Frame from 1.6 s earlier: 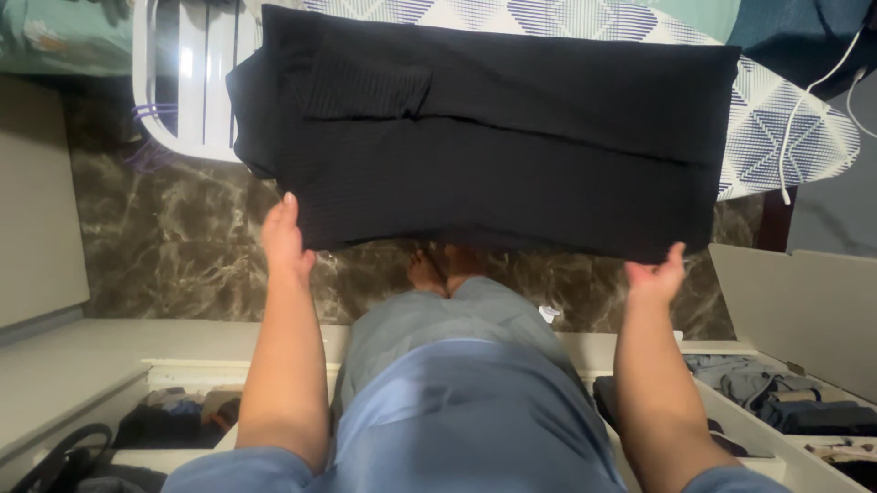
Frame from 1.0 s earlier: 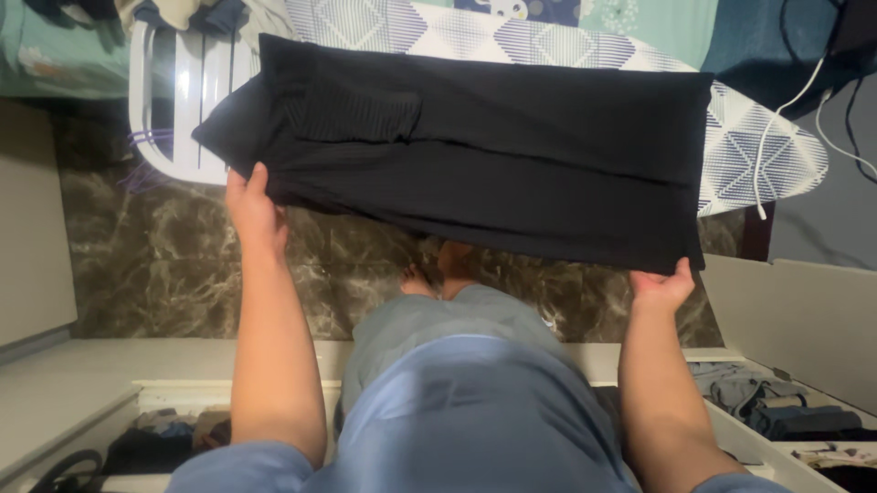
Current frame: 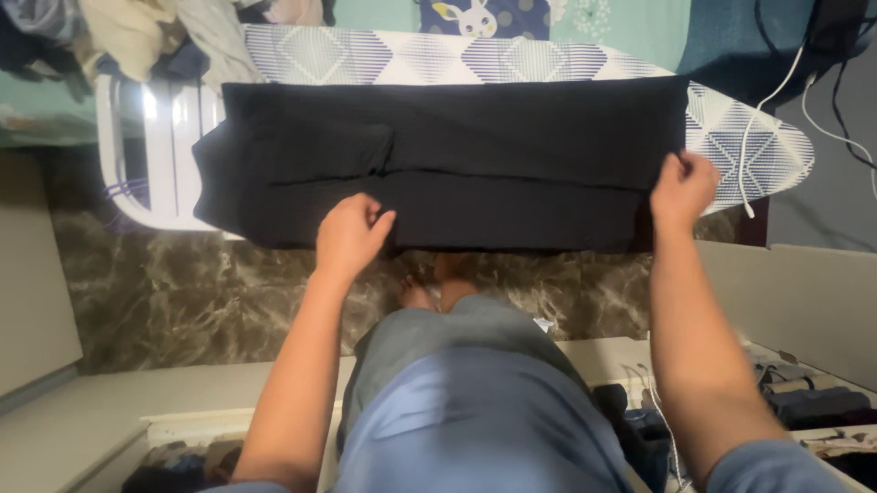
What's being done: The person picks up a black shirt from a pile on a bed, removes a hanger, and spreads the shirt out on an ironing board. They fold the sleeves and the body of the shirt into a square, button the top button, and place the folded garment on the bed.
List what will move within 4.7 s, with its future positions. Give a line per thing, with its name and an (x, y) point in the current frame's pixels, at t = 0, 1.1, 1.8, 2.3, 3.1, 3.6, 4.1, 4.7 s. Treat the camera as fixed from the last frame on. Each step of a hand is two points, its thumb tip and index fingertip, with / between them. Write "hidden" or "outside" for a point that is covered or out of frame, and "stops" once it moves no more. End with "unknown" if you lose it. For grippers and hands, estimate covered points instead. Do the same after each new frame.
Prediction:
black ribbed collared shirt: (449, 167) (459, 185) (455, 178) (452, 189) (453, 138) (439, 120) (430, 130) (455, 134)
left hand: (389, 214)/(371, 213) (420, 208)/(407, 189) (294, 249)/(287, 243) (329, 317)/(326, 300) (245, 139)/(218, 142) (297, 119)/(249, 90) (417, 119)/(413, 101) (419, 105)/(416, 97)
right hand: (673, 158)/(685, 156) (656, 179)/(687, 173) (658, 257)/(628, 241) (693, 273)/(676, 252) (752, 153)/(739, 149) (655, 113)/(673, 110) (663, 117)/(698, 105) (724, 111)/(724, 124)

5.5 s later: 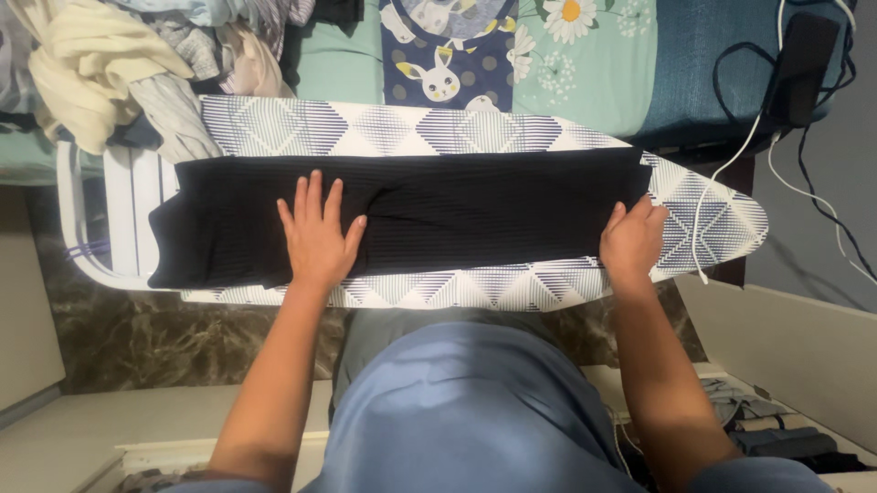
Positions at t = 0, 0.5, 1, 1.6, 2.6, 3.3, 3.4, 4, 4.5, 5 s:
black ribbed collared shirt: (404, 216) (390, 217) (354, 211) (308, 207) (313, 204) (195, 203) (201, 206) (215, 213) stops
left hand: (362, 218)/(335, 181) (361, 215)/(349, 194) (384, 205)/(359, 177) (376, 199)/(360, 186) (366, 224)/(356, 168) (221, 164)/(259, 153) (174, 156)/(223, 160) (199, 188)/(194, 178) (167, 193)/(138, 189) (135, 194)/(125, 188)
right hand: (618, 206)/(646, 197) (611, 201)/(625, 195) (532, 197)/(532, 165) (381, 216)/(387, 199) (464, 172)/(485, 180) (245, 179)/(263, 160) (205, 186)/(224, 165) (276, 214)/(272, 167) (254, 249)/(252, 189) (284, 214)/(313, 172)

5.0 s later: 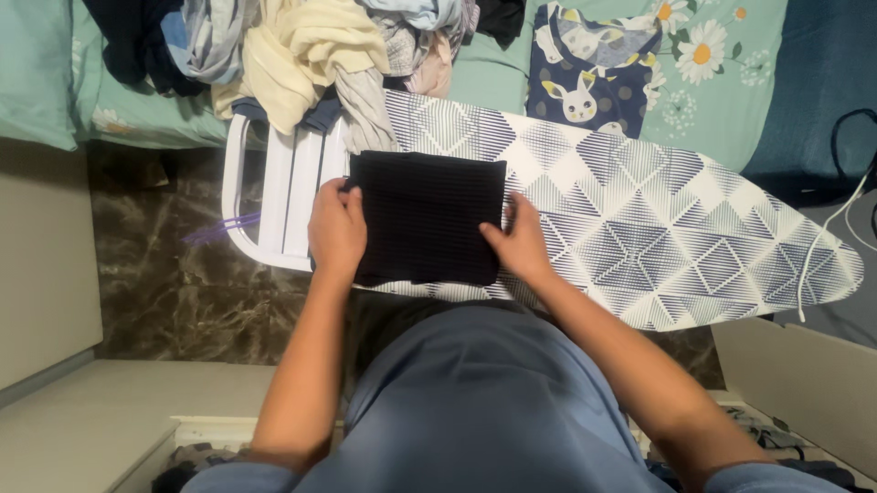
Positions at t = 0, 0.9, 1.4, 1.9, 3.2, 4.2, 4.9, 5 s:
black ribbed collared shirt: (422, 220) (450, 200) (498, 167) stops
left hand: (356, 191)/(341, 182) (387, 149)/(445, 184) (466, 172)/(455, 156) (503, 243)/(497, 232) (521, 260)/(525, 252) (523, 257)/(522, 254) (522, 250)/(521, 242) (522, 249)/(519, 243)
right hand: (482, 226)/(511, 188) (518, 243)/(484, 192) (507, 263)/(480, 237) (533, 253)/(542, 250) (524, 265)/(537, 261) (535, 256)/(533, 260) (530, 255)/(528, 247) (531, 255)/(530, 247)

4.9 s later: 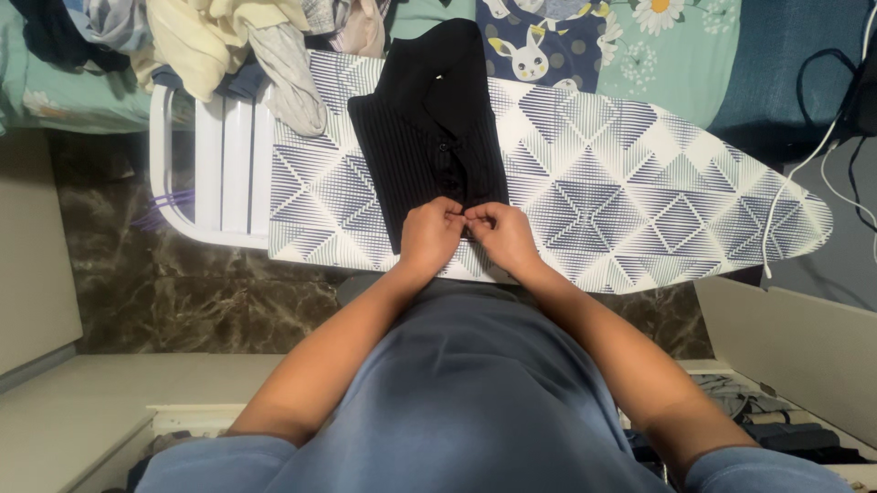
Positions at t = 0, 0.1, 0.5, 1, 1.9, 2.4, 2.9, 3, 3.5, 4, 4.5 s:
left hand: (459, 216)/(458, 208) (460, 215)/(458, 210) (460, 220)/(457, 213) (464, 216)/(456, 209) (456, 210)/(443, 191) (457, 193)/(454, 182) (459, 185)/(457, 185) (460, 183)/(457, 183) (459, 184)/(460, 184) (465, 183)/(461, 186) (458, 180)/(450, 179)
right hand: (470, 221)/(470, 214) (472, 222)/(472, 214) (470, 222)/(475, 218) (467, 223)/(474, 222) (474, 200)/(486, 198) (471, 190)/(477, 185) (472, 189)/(476, 185) (471, 189)/(475, 185) (471, 185)/(472, 180) (468, 194)/(467, 194) (463, 191)/(469, 190)

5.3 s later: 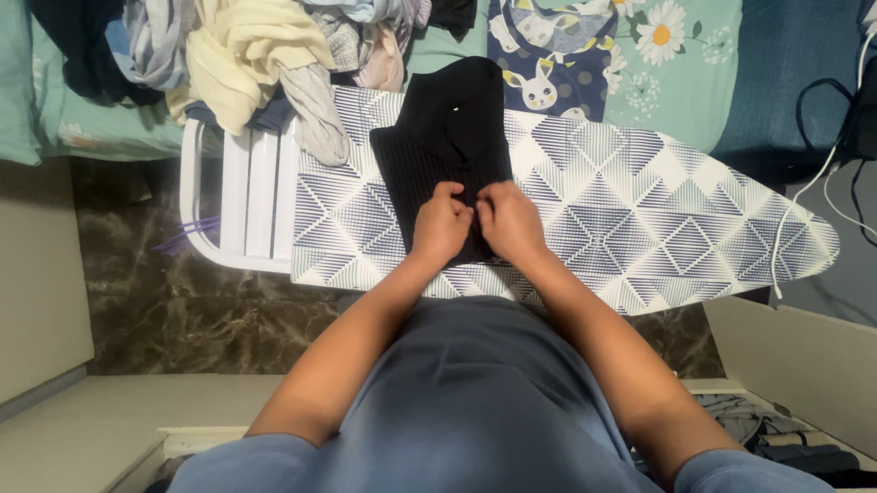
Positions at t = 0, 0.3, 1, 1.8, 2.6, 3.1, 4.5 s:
black ribbed collared shirt: (445, 160) (448, 160) (453, 168) (453, 167) (454, 171) stops
left hand: (468, 209)/(458, 189) (468, 209)/(455, 180) (463, 183)/(464, 168) (462, 172)/(462, 172) (471, 165)/(464, 162) (475, 167)/(473, 170) (464, 176)/(459, 162)
right hand: (481, 202)/(483, 197) (462, 181)/(487, 171) (485, 177)/(490, 171) (488, 178)/(490, 177) (480, 181)/(484, 175) (480, 184)/(479, 173) (480, 181)/(482, 180)

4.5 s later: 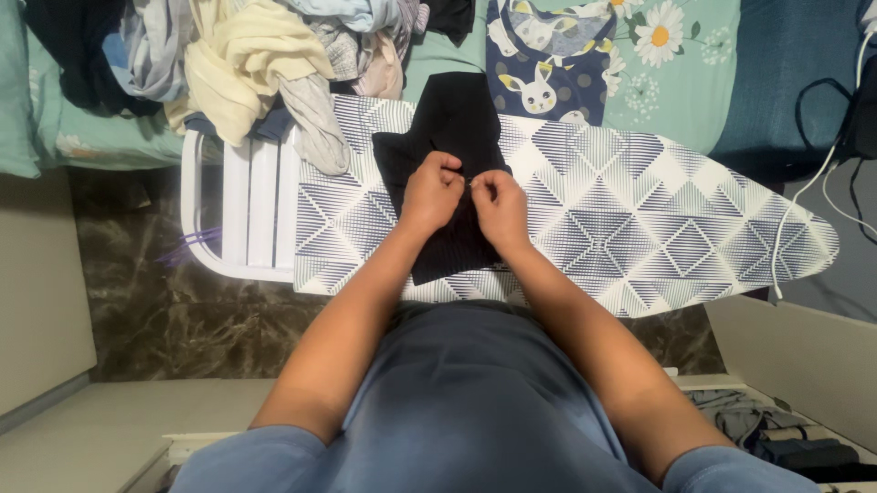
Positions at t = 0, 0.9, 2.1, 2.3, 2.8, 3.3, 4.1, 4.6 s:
left hand: (459, 179)/(454, 164) (435, 116)/(431, 71) (366, 124)/(383, 126) (376, 143)/(379, 125) (393, 165)/(397, 183) (393, 179)/(398, 163) (400, 137)/(390, 131) (393, 145)/(393, 153)
right hand: (476, 183)/(477, 183) (468, 118)/(473, 79) (524, 88)/(510, 104) (518, 106)/(508, 126) (519, 126)/(514, 139) (533, 139)/(521, 137) (516, 108)/(503, 121) (512, 110)/(520, 102)

